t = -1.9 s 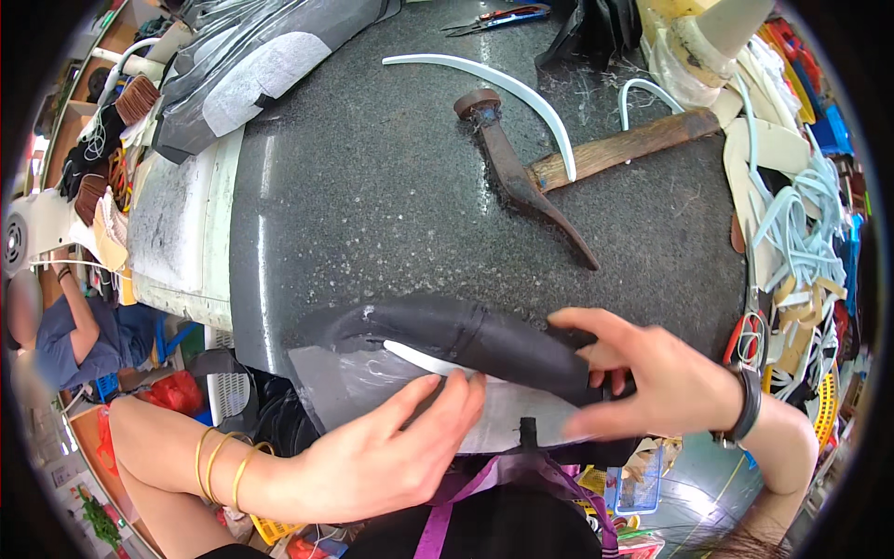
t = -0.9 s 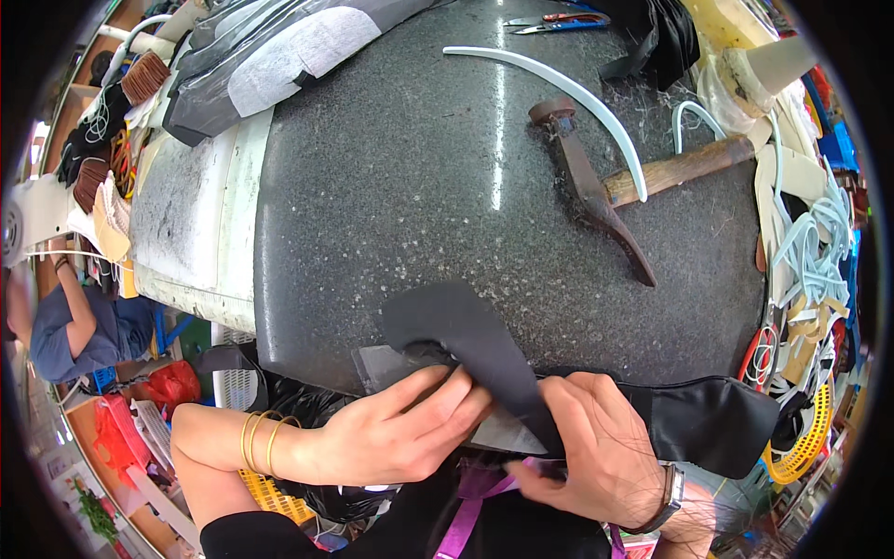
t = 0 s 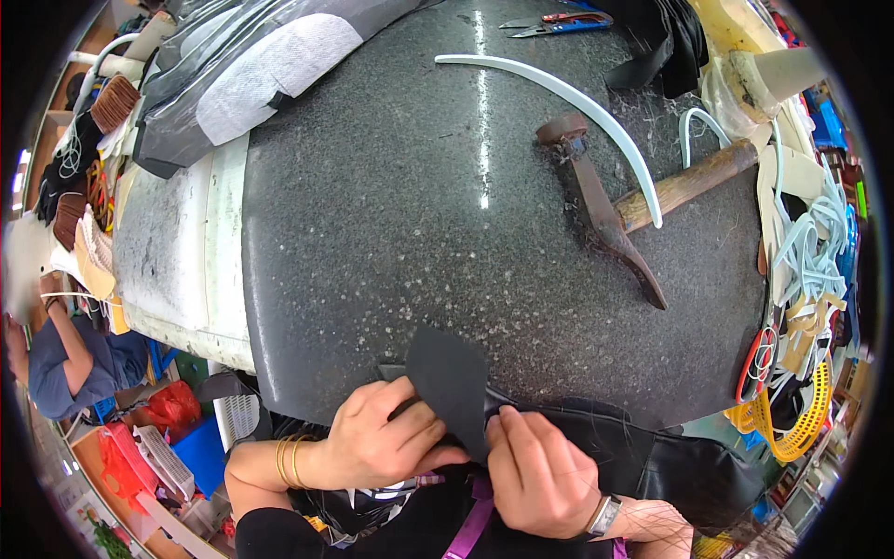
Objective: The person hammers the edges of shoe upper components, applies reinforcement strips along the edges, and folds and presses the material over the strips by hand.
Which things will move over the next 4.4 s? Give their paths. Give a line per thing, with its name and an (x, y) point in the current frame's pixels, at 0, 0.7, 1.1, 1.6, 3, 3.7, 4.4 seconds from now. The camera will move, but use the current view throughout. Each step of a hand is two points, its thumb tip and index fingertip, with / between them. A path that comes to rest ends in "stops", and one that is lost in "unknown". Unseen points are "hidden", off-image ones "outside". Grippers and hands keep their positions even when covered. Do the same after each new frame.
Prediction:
black leather shoe upper with grey backing: (514, 416) (551, 430) (564, 433) (560, 424) (567, 380) (571, 374) (540, 380)
left hand: (455, 450)/(442, 418) (445, 487)/(461, 421) (539, 482)/(558, 433) (538, 495)/(565, 439) (547, 456)/(551, 408) (505, 444)/(534, 404) (659, 435)/(666, 384)
right hand: (505, 441)/(502, 425) (528, 476)/(519, 443) (588, 450)/(596, 445) (618, 471)/(604, 455) (582, 446)/(581, 421) (611, 436)/(611, 402) (670, 418)/(681, 398)

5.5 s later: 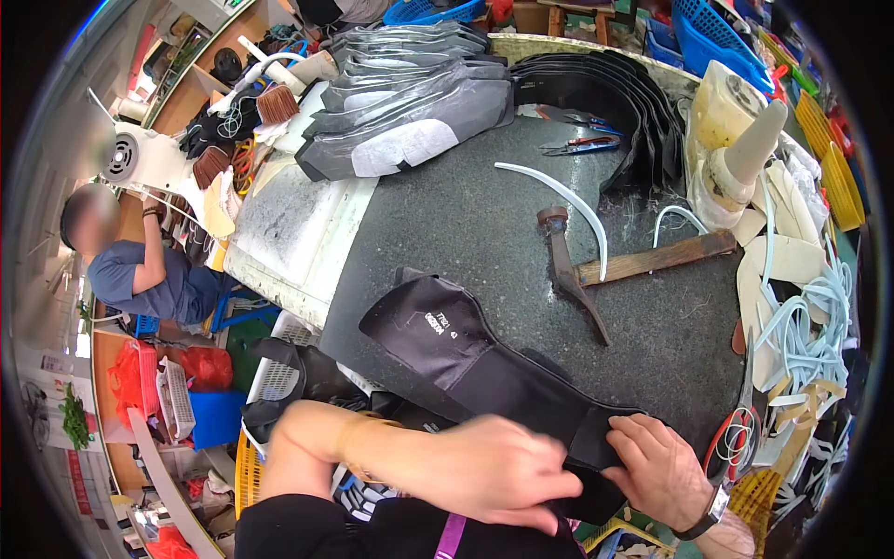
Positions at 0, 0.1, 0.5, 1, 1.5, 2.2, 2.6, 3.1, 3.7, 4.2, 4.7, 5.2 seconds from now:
black leather shoe upper with grey backing: (517, 394) (523, 393) (524, 386) (521, 379) (480, 464) hidden hidden hidden hidden hidden hidden hidden
black leather shoe upper with grey backing: (405, 137) (405, 137) (405, 137) (405, 137) (397, 121) (312, 328) (483, 404) (519, 412) (487, 400) (499, 412) (479, 405) (500, 419)
wooden-handled cobbler's hammer: (608, 268) (608, 268) (608, 268) (608, 268) (608, 268) (608, 268) (620, 255) (682, 471) (675, 461) (674, 435) (634, 452) (598, 463)
left hand: (519, 534)/(554, 489) (470, 332)/(480, 269) (421, 303)/(411, 296) (438, 280)/(426, 275) (424, 130)/(414, 109) (292, 308)/(316, 289) (523, 436)/(538, 425) (556, 410)/(571, 394) (582, 407)/(596, 403) (550, 414)/(570, 404) (517, 423)/(529, 414) (489, 401)/(514, 390)
right hand: (608, 476)/(610, 438) (569, 478)/(574, 420) (488, 412)/(471, 366) (493, 413)/(464, 368) (500, 502)/(492, 475) (496, 190)/(498, 178) (597, 264)/(598, 248) (642, 489)/(653, 437) (637, 483)/(648, 434) (633, 445)/(652, 431) (604, 457)/(626, 437) (572, 463)/(588, 452)

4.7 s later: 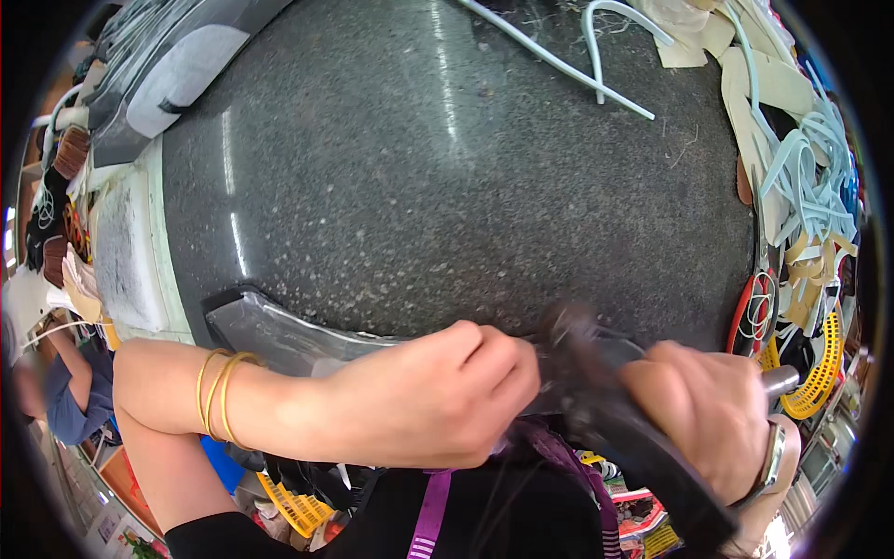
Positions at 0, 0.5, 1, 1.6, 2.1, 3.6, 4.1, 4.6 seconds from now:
black leather shoe upper with grey backing: (405, 377) (415, 393) (396, 397) (395, 420) (471, 357) (457, 346) (487, 355) (481, 325)
wooden-handled cobbler's hammer: (650, 419) (617, 441) (539, 448) (518, 438) (588, 410) (499, 184) (478, 128) (478, 128)
left hand: (462, 389)/(473, 373) (411, 378)/(436, 353) (386, 389)/(393, 371) (373, 388)/(368, 374) (398, 352)/(393, 336) (316, 324)/(311, 308) (453, 402)/(495, 379) (454, 407)/(486, 383)
right hand: (603, 416)/(629, 387) (561, 439)/(579, 425) (497, 434)/(514, 426) (458, 455)/(462, 437) (520, 423)/(540, 391) (442, 229)/(426, 213) (567, 405)/(570, 360) (487, 17)/(492, 17)

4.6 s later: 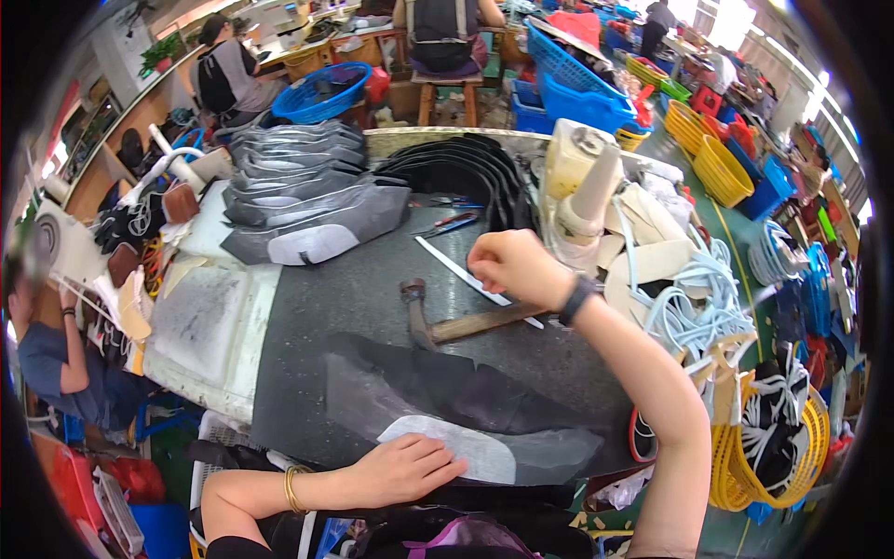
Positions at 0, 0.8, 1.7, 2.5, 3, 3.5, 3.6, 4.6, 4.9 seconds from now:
black leather shoe upper with grey backing: (454, 419) (435, 415) (443, 425) (428, 425) (427, 437) (427, 431) (437, 429) (430, 432) (445, 428)
long pale blue reinforcement strip: (472, 281) (466, 493) (452, 453) (444, 433) (431, 445) (430, 442) (440, 440) (432, 447) (430, 452)
left hand: (432, 482)/(454, 465) (370, 450)/(381, 425) (388, 476)/(394, 439) (426, 477)/(440, 448) (437, 496)/(462, 477) (459, 507)/(477, 475) (460, 504)/(475, 470) (491, 501)/(523, 479) (485, 502)/(514, 488)
right hand: (476, 266)/(479, 264) (444, 444)/(434, 441) (463, 472)/(477, 467) (465, 453)/(493, 456) (500, 488)/(527, 486) (517, 491)/(521, 474) (527, 488)/(528, 471) (552, 435)/(565, 410) (550, 449)/(558, 429)

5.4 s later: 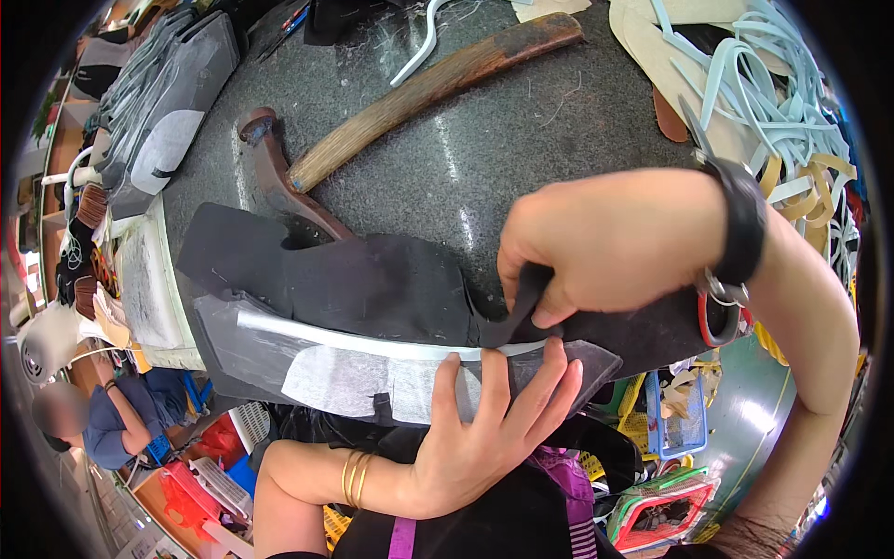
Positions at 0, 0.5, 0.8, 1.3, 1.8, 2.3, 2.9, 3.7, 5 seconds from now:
black leather shoe upper with grey backing: (391, 328) (390, 368) (379, 374) (357, 358) (375, 387) (343, 376) (339, 372) (354, 379) (356, 383)
long pale blue reinforcement strip: (391, 349) (301, 334) (319, 367) (329, 367) (322, 359) (311, 361) (322, 363) hidden hidden
left hand: (528, 401)/(560, 369) (371, 431)/(400, 407) (393, 469)/(409, 419) (338, 449)/(355, 400) (324, 440)/(329, 398) (299, 364)/(284, 350) (296, 356)/(290, 335) (361, 442)/(346, 387) (293, 441)/(290, 396)
right hand: (553, 315)/(533, 290) (570, 401)/(561, 383) (531, 434)/(507, 404) (431, 420)/(419, 372) (416, 438)/(393, 395) (371, 382)/(360, 379) (364, 387)/(356, 383) (341, 395)/(326, 383) (341, 418)/(333, 394)

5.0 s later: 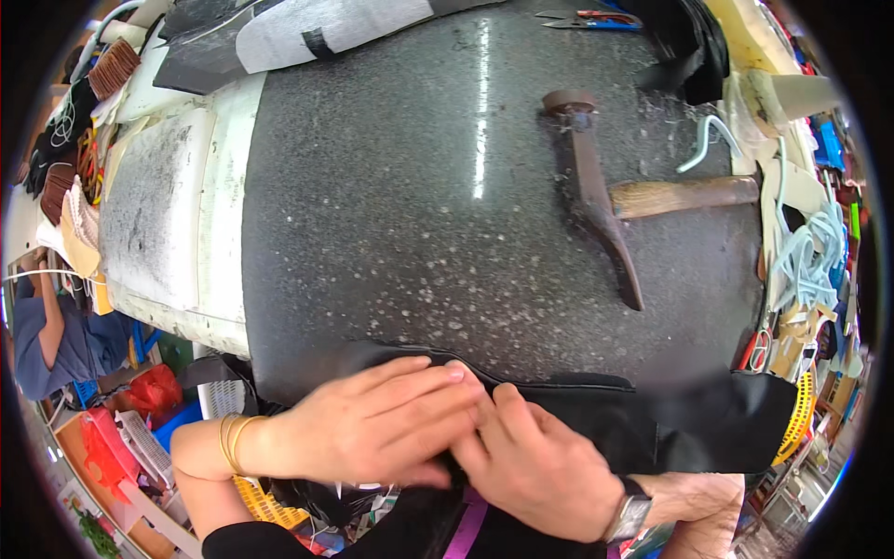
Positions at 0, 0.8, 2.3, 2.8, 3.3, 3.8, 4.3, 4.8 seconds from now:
black leather shoe upper with grey backing: (545, 412) (559, 408) (555, 404) (556, 405) (542, 405) (558, 422) (559, 388) (528, 435)
left hand: (436, 475)/(454, 423) (512, 444)/(542, 411) (542, 454)/(553, 416) (511, 466)/(544, 425) (551, 452)/(537, 438) (540, 474)/(565, 417) (519, 462)/(544, 427) (467, 476)/(498, 457)
right hand: (489, 445)/(488, 419) (553, 482)/(549, 452) (590, 469)/(597, 456) (619, 470)/(596, 452) (609, 478)/(579, 447) (568, 466)/(574, 457) (623, 435)/(624, 407) (610, 460)/(593, 445)

